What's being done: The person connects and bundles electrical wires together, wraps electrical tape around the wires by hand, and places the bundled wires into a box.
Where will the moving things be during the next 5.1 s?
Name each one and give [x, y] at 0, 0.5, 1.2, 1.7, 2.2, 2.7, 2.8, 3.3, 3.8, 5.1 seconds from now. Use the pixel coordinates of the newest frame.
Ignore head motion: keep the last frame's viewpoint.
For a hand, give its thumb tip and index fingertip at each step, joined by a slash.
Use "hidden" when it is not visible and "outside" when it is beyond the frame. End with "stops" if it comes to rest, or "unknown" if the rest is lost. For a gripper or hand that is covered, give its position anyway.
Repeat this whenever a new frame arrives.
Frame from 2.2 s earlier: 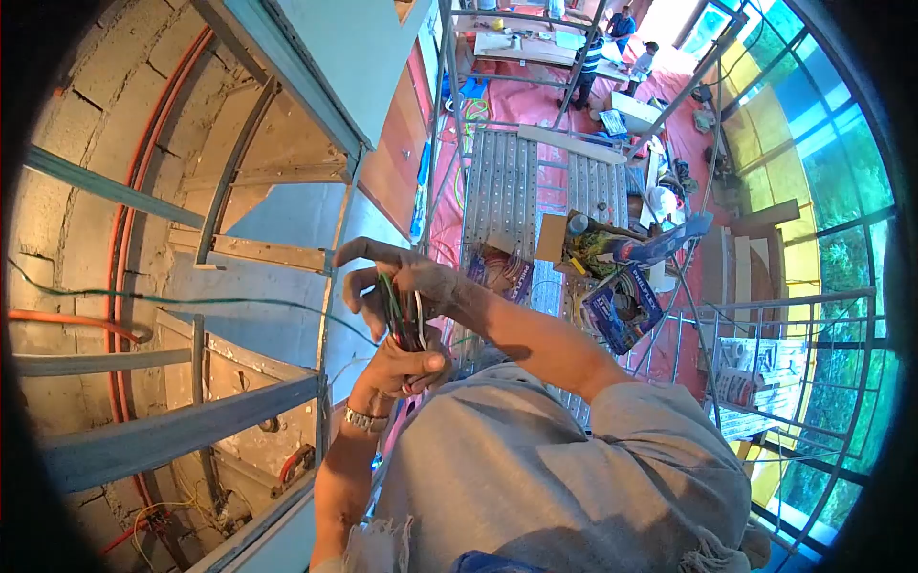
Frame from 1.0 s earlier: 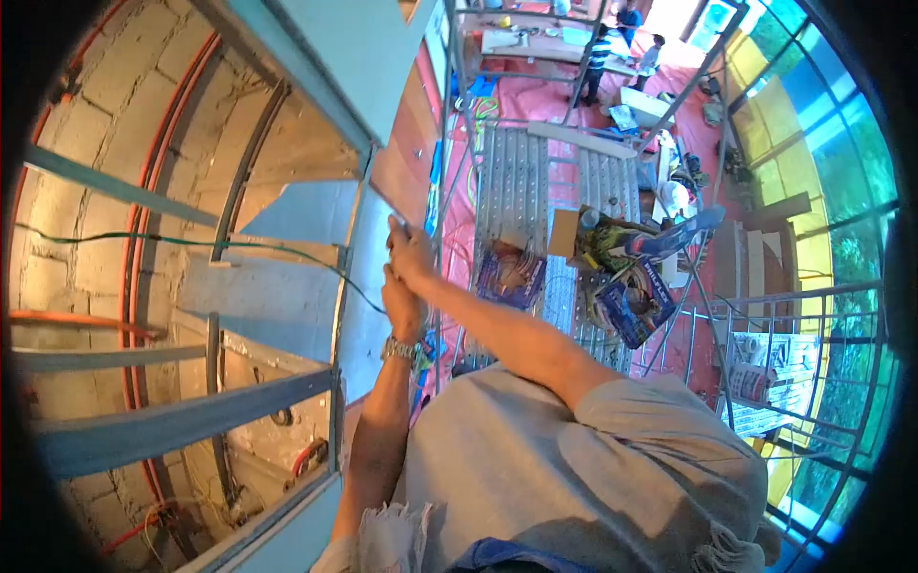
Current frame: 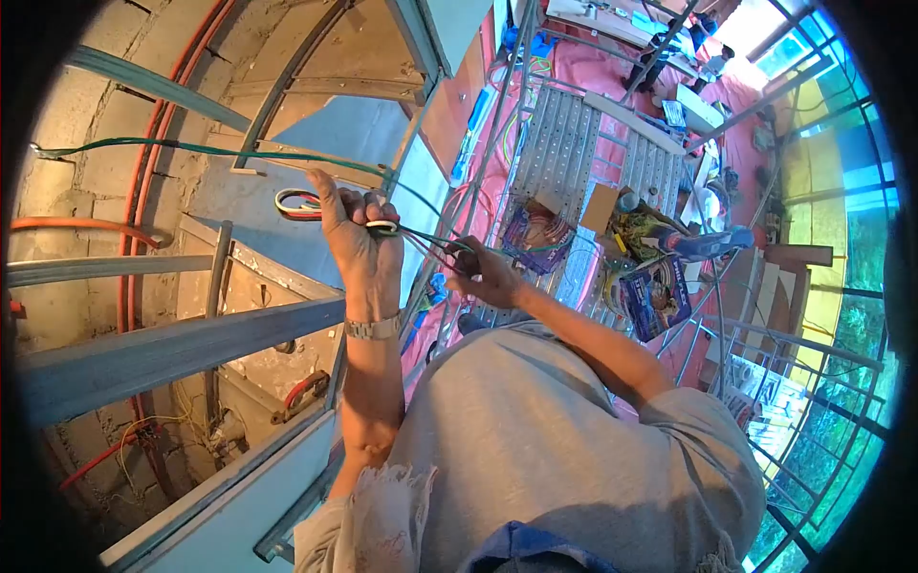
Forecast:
bundle of multicolored electrical wires: [337, 213] [296, 206] [353, 152] [470, 232] [495, 215] [476, 204] [463, 207] [498, 224] [578, 338] [432, 210]
left hand: [308, 172]/[344, 202] [282, 165]/[307, 193] [386, 138]/[357, 153] [499, 284]/[457, 235] [530, 247]/[511, 210] [504, 240]/[495, 225] [492, 219]/[481, 219] [505, 270]/[495, 264] unknown
right hand: [449, 280]/[450, 254] [463, 271]/[458, 249] [484, 287]/[475, 272] [521, 210]/[521, 203] [524, 164]/[522, 178] [505, 150]/[500, 157] [481, 156]/[475, 143] [561, 207]/[448, 170] [606, 393]/[552, 384] [497, 266]/[499, 254]

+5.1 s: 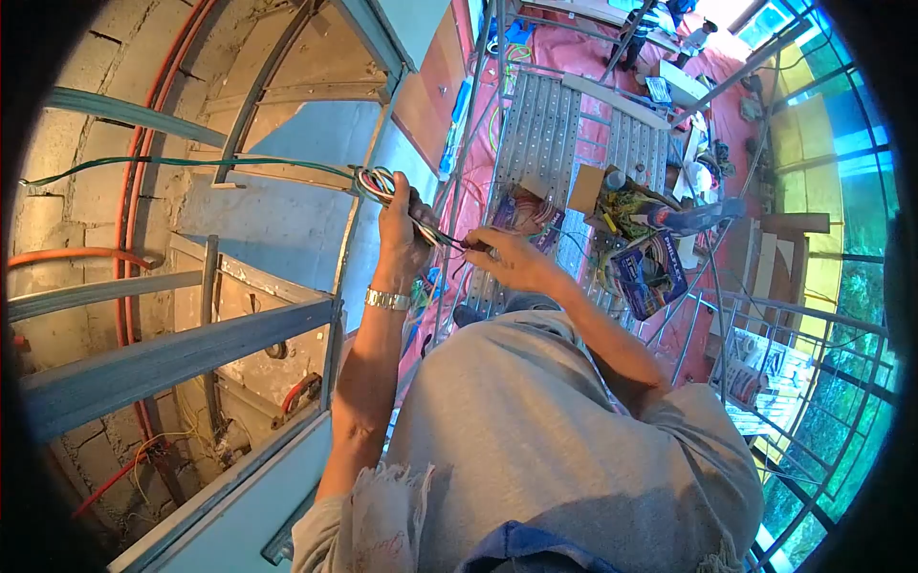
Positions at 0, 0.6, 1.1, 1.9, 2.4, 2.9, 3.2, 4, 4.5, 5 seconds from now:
bundle of multicolored electrical wires: [397, 205] [377, 196] [402, 207] [453, 232] [442, 225] [445, 228] [436, 233] [469, 243] [471, 227] [481, 242]
left hand: [400, 169]/[411, 195] [363, 163]/[385, 183] [418, 183]/[422, 207] [480, 249]/[462, 247] [486, 239]/[457, 233] [486, 249]/[473, 224] [470, 247]/[450, 239] [498, 263]/[477, 258] [503, 250]/[495, 224] [493, 291]/[492, 292]
right hand: [467, 254]/[470, 242] [463, 266]/[454, 260] [495, 260]/[482, 252] [476, 221]/[481, 205] [467, 215]/[474, 205] [448, 196]/[459, 212] [473, 183]/[456, 188] [467, 176]/[433, 187] [438, 171]/[449, 176] [449, 196]/[444, 201]

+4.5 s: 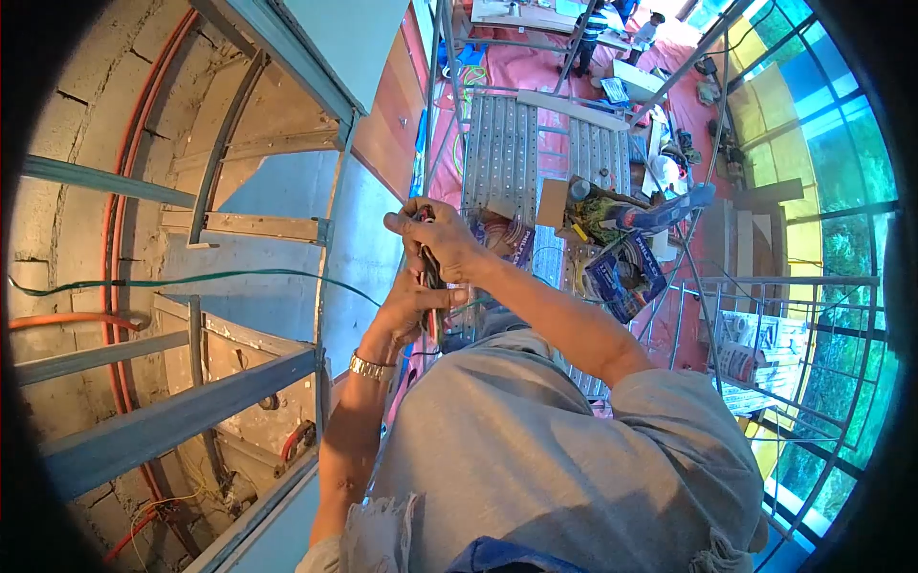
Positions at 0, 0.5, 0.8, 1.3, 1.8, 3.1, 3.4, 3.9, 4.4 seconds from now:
bundle of multicolored electrical wires: [429, 269] [433, 289] [423, 273] [373, 267] [351, 260] [365, 245] [381, 246] [356, 242] [333, 241]
left hand: [461, 287]/[453, 262] [452, 332]/[454, 331] [461, 281]/[451, 292] [392, 246]/[391, 274] [346, 227]/[360, 249] [380, 228]/[400, 244] [391, 237]/[415, 248] [377, 220]/[383, 246] [317, 209]/[346, 226]
right hand: [389, 221]/[401, 223] [392, 254]/[392, 256] [366, 240]/[389, 241] [412, 207]/[402, 205] [433, 306]/[424, 291] [398, 246]/[397, 241] [407, 253]/[398, 242] [402, 226]/[402, 216] [423, 297]/[422, 287]

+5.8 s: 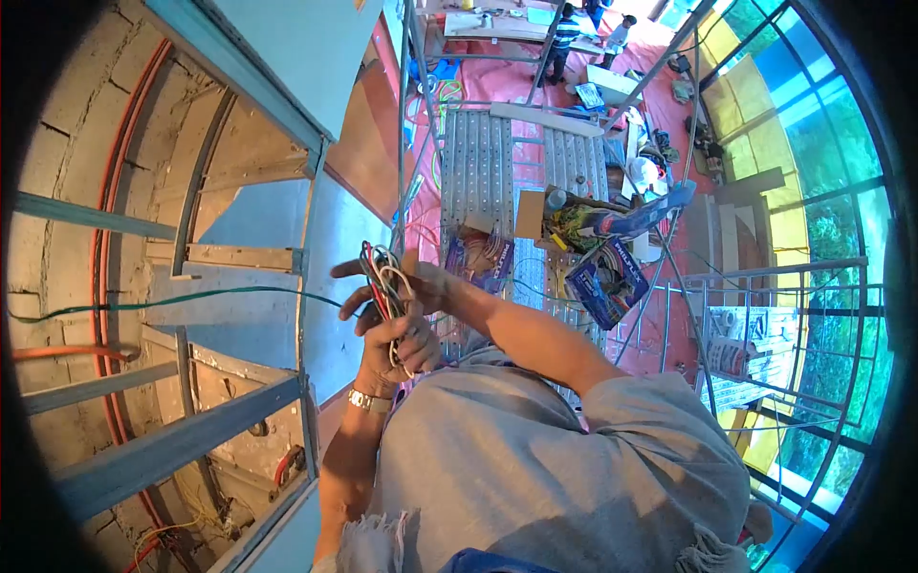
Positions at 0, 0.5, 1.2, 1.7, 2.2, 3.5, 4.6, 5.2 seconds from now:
bundle of multicolored electrical wires: [387, 294] [398, 413] [384, 279] [390, 282] [305, 288] [221, 275] [395, 298] [375, 281]
left hand: [399, 312]/[405, 324] [368, 452]/[386, 440] [441, 327]/[430, 334] [430, 311]/[423, 309] [323, 273]/[331, 297] [241, 252]/[255, 261] [421, 328]/[411, 291] [403, 310]/[381, 311]
right hand: [405, 252]/[337, 263] [436, 381]/[298, 389] [360, 312]/[351, 295] [373, 293]/[369, 282] [393, 338]/[380, 334] [482, 346]/[472, 325] [446, 239]/[450, 229] [425, 249]/[416, 252]

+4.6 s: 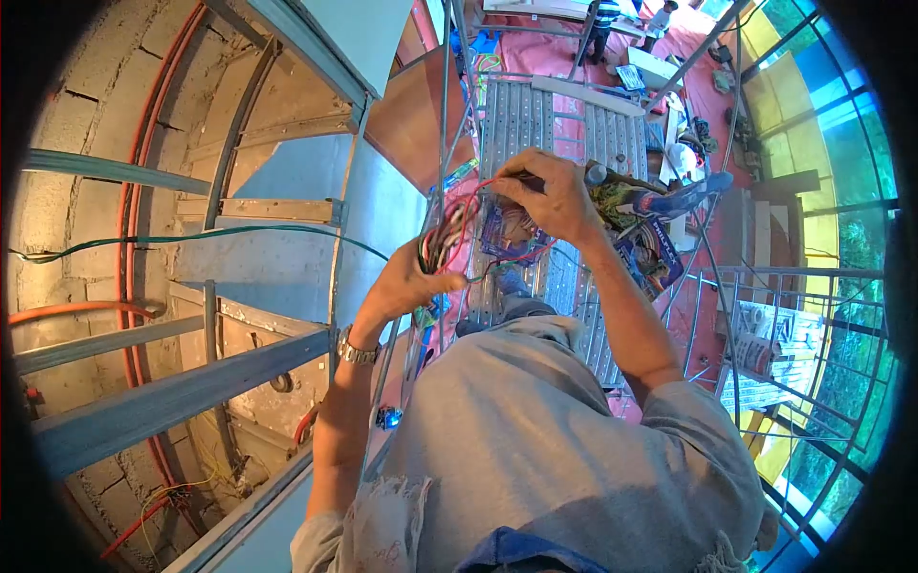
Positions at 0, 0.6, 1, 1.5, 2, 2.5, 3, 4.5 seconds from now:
bundle of multicolored electrical wires: [442, 241] [420, 225] [407, 226] [386, 226] [393, 225] [300, 199] [303, 194] [433, 242]
left hand: [467, 272]/[457, 238] [449, 254]/[426, 255] [430, 248]/[414, 246] [412, 222]/[411, 237] [405, 217]/[413, 224] [294, 167]/[311, 179] [300, 162]/[316, 178] [453, 252]/[437, 241]
right hand: [498, 183]/[502, 173] [473, 198]/[463, 201] [494, 190]/[486, 194] [468, 229]/[448, 225] [440, 270]/[439, 280] [462, 300]/[452, 295] [454, 313]/[455, 308] [451, 222]/[457, 206]

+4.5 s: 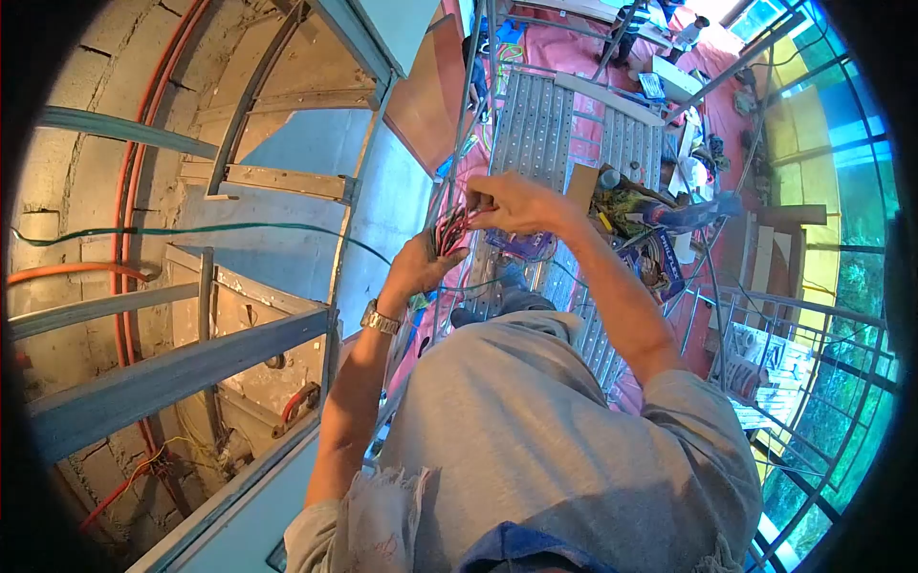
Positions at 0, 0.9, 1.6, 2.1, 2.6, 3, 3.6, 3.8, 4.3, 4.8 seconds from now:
bundle of multicolored electrical wires: [449, 235] [415, 220] [447, 222] [448, 225] [469, 248] [435, 198] [485, 261] [465, 229] [483, 248] [466, 218]
left hand: [468, 247]/[451, 232] [412, 237]/[397, 230] [435, 241]/[425, 230] [439, 246]/[433, 225] [448, 257]/[445, 241] [439, 214]/[430, 195] [456, 270]/[462, 253] [447, 246]/[444, 228] [458, 254]/[457, 248] [473, 249]/[461, 235]
right hand: [472, 218]/[479, 200] [505, 253]/[500, 249] [493, 226]/[482, 220] [485, 237]/[481, 237] [488, 211]/[486, 208] [468, 250]/[461, 260] [484, 194]/[483, 190] [478, 234]/[469, 232] [489, 237]/[491, 225] [473, 236]/[467, 237]

